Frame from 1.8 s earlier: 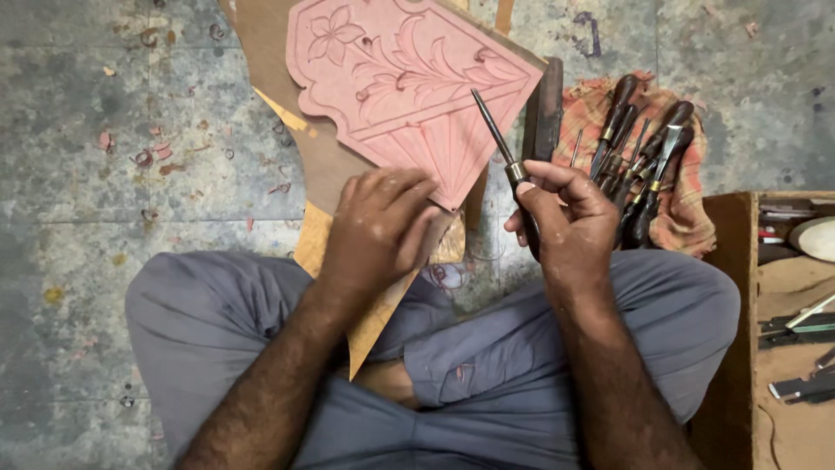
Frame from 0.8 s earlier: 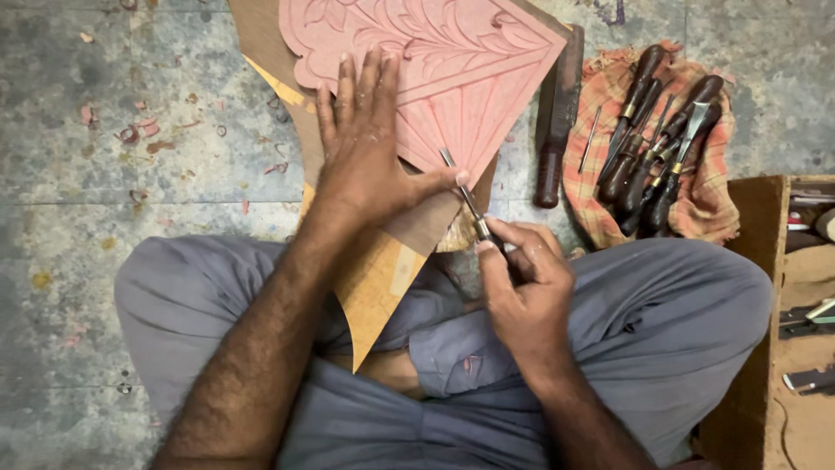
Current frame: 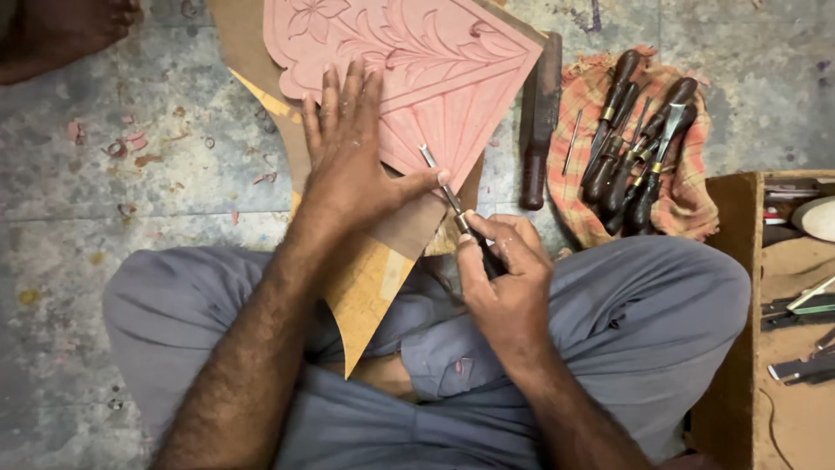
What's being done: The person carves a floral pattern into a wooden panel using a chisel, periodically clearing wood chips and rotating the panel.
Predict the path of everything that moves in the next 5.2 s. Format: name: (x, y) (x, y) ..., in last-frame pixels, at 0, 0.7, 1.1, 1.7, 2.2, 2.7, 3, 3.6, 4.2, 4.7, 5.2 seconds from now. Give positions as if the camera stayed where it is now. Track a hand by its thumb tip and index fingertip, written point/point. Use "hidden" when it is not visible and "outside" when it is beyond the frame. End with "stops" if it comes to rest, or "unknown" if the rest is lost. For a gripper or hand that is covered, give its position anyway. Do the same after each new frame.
wood-handled carving chisel: (462, 222) (458, 211) (456, 199) (453, 195) (478, 195) (496, 201) (502, 200) (547, 126) (523, 131) (521, 143) (513, 154)
pink carved floral panel: (399, 65) (393, 59) (395, 56) (396, 49) (400, 47) (399, 52) (400, 56) (395, 44) stops
left hand: (442, 182)/(372, 66) (438, 177)/(369, 64) (439, 161)/(370, 59) (430, 152)/(368, 55) (426, 146)/(369, 53) (413, 118)/(369, 57) (407, 113)/(366, 58) (428, 152)/(417, 142) (434, 149)/(417, 148) (427, 133)/(413, 131) (425, 134)/(413, 131)
right hand: (468, 241)/(471, 218) (467, 230)/(467, 204) (460, 215)/(464, 191) (457, 213)/(460, 184) (484, 213)/(489, 187) (501, 222)/(507, 197) (508, 215)/(511, 193) (555, 143)/(556, 112) (534, 149)/(535, 132) (529, 161)/(529, 141) (526, 175)/(523, 151)

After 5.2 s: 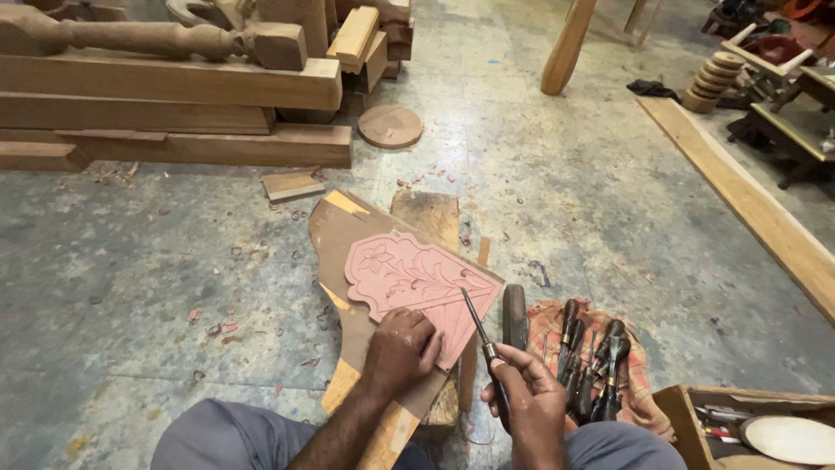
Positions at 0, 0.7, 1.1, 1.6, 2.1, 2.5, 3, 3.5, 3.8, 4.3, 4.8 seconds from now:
wood-handled carving chisel: (489, 351) (492, 354) (490, 360) (467, 382) (460, 375) (458, 372) (453, 363) (451, 362) (447, 358) (453, 364) (449, 358)
left hand: (436, 336)/(429, 333) (438, 333)/(430, 329) (446, 349)/(432, 351) (408, 311)/(398, 285) (449, 348)/(409, 278) (449, 346)/(405, 281) (445, 340)/(405, 282) stops
right hand: (498, 364)/(496, 350) (500, 365)/(498, 355) (499, 361)/(497, 351) (472, 394)/(475, 378) (464, 387)/(465, 370) (463, 384)/(463, 367) (457, 373)/(459, 358) (455, 373)/(456, 358) (451, 368)/(452, 353) (458, 376)/(459, 361) (454, 367)/(453, 354)

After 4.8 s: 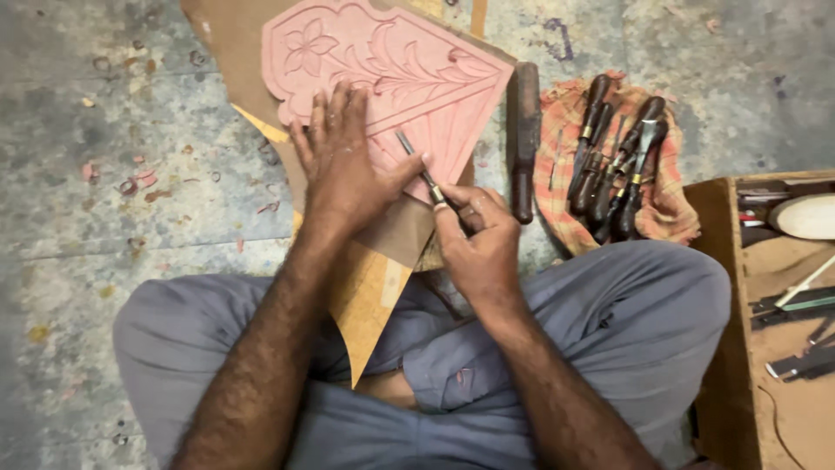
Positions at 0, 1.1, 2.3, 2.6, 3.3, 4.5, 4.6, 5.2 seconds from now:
wood-handled carving chisel: (436, 195) (457, 211) (461, 217) (450, 203) (480, 178) (484, 240) (484, 241) (490, 242)
pink carved floral panel: (384, 86) (390, 77) (388, 77) (389, 76) (393, 83) (400, 68) stops
left hand: (425, 164)/(356, 88) (442, 182)/(375, 67) (440, 179)/(370, 77) (434, 167)/(373, 81) (379, 133)/(377, 103) (430, 190)/(360, 73) (448, 205)/(363, 79) (458, 206)/(368, 87)
right hand: (444, 206)/(442, 188) (465, 227)/(466, 204) (469, 230)/(468, 211) (457, 218)/(454, 200) (485, 192)/(489, 171) (493, 256)/(490, 234) (494, 259)/(492, 234) (499, 259)/(498, 236)

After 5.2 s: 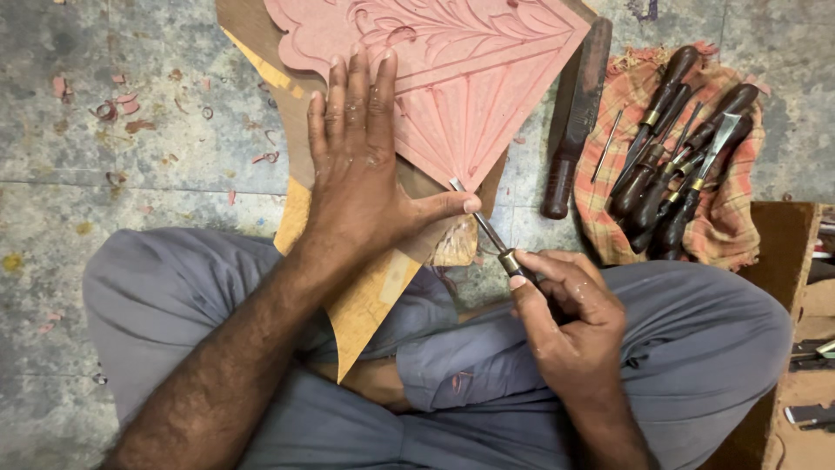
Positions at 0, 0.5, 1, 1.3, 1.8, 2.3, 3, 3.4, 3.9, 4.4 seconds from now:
wood-handled carving chisel: (510, 262) (506, 253) (503, 248) (508, 250) (497, 234) (513, 237) (504, 239) (503, 234) (470, 198) (509, 238)
left hand: (476, 214)/(384, 58) (473, 205)/(379, 53) (466, 196)/(379, 50) (469, 196)/(374, 51) (456, 179)/(377, 54) (403, 117)/(364, 43) (469, 190)/(386, 48) (468, 179)/(385, 46) (449, 157)/(385, 49) (451, 154)/(372, 41)
right hand: (518, 282)/(520, 256) (515, 275)/(514, 249) (514, 265)/(513, 239) (518, 266)/(518, 242) (505, 249)/(505, 225) (523, 255)/(527, 231) (517, 261)/(515, 235) (513, 252)/(512, 228) (481, 215)/(478, 190) (520, 256)/(523, 229)

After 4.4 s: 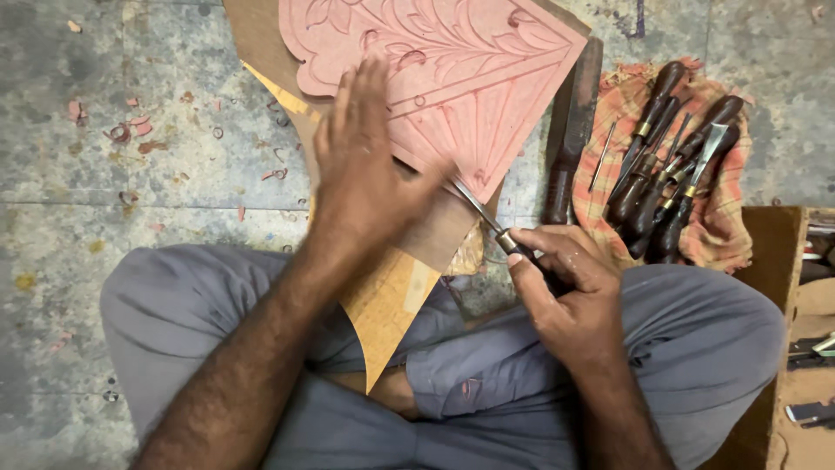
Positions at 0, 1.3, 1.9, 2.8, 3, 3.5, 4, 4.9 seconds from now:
wood-handled carving chisel: (506, 242) (515, 244) (497, 225) (503, 233) (510, 234) (494, 229) (465, 206) (468, 198)
left hand: (449, 165)/(373, 61) (469, 191)/(382, 63) (450, 172)/(379, 66) (441, 155)/(379, 59) (466, 184)/(383, 61) (459, 179)/(385, 65) (433, 151)/(384, 64) (433, 148)/(371, 56)
right hand: (517, 259)/(519, 233) (528, 260)/(525, 236) (507, 238)/(504, 217) (515, 250)/(514, 226) (518, 247)/(517, 225) (504, 243)/(503, 219) (472, 223)/(473, 199) (479, 213)/(474, 190)

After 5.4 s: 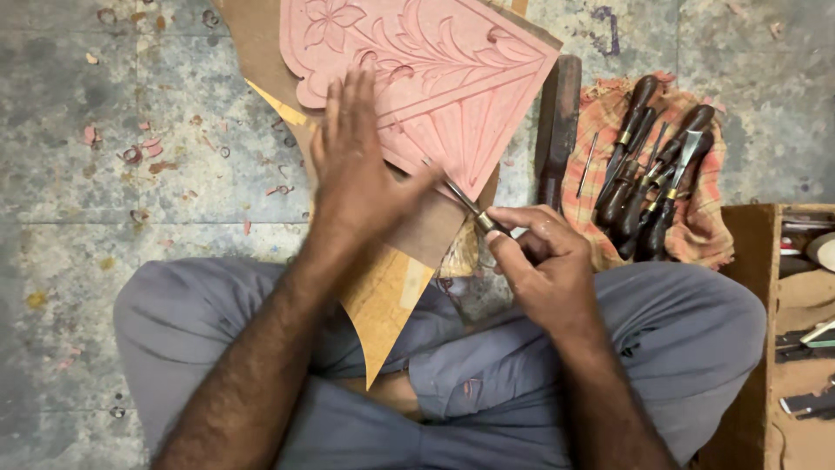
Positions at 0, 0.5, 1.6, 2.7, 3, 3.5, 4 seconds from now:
wood-handled carving chisel: (484, 223) (489, 224) (505, 188) (463, 234) (460, 239) (456, 232) (439, 217)
pink carved floral panel: (415, 74) (413, 76) (412, 78) (430, 87) (424, 84) (426, 82) (422, 88)
left hand: (442, 171)/(360, 72) (452, 183)/(370, 72) (378, 125)/(309, 62) (374, 127)/(330, 59) (433, 191)/(345, 64) (428, 186)/(342, 63) (419, 167)/(339, 65)
right hand: (497, 237)/(494, 211) (502, 238)/(499, 217) (513, 206)/(515, 181) (472, 253)/(474, 228) (467, 256)/(469, 233) (464, 250)/(463, 227) (445, 234)/(445, 212)

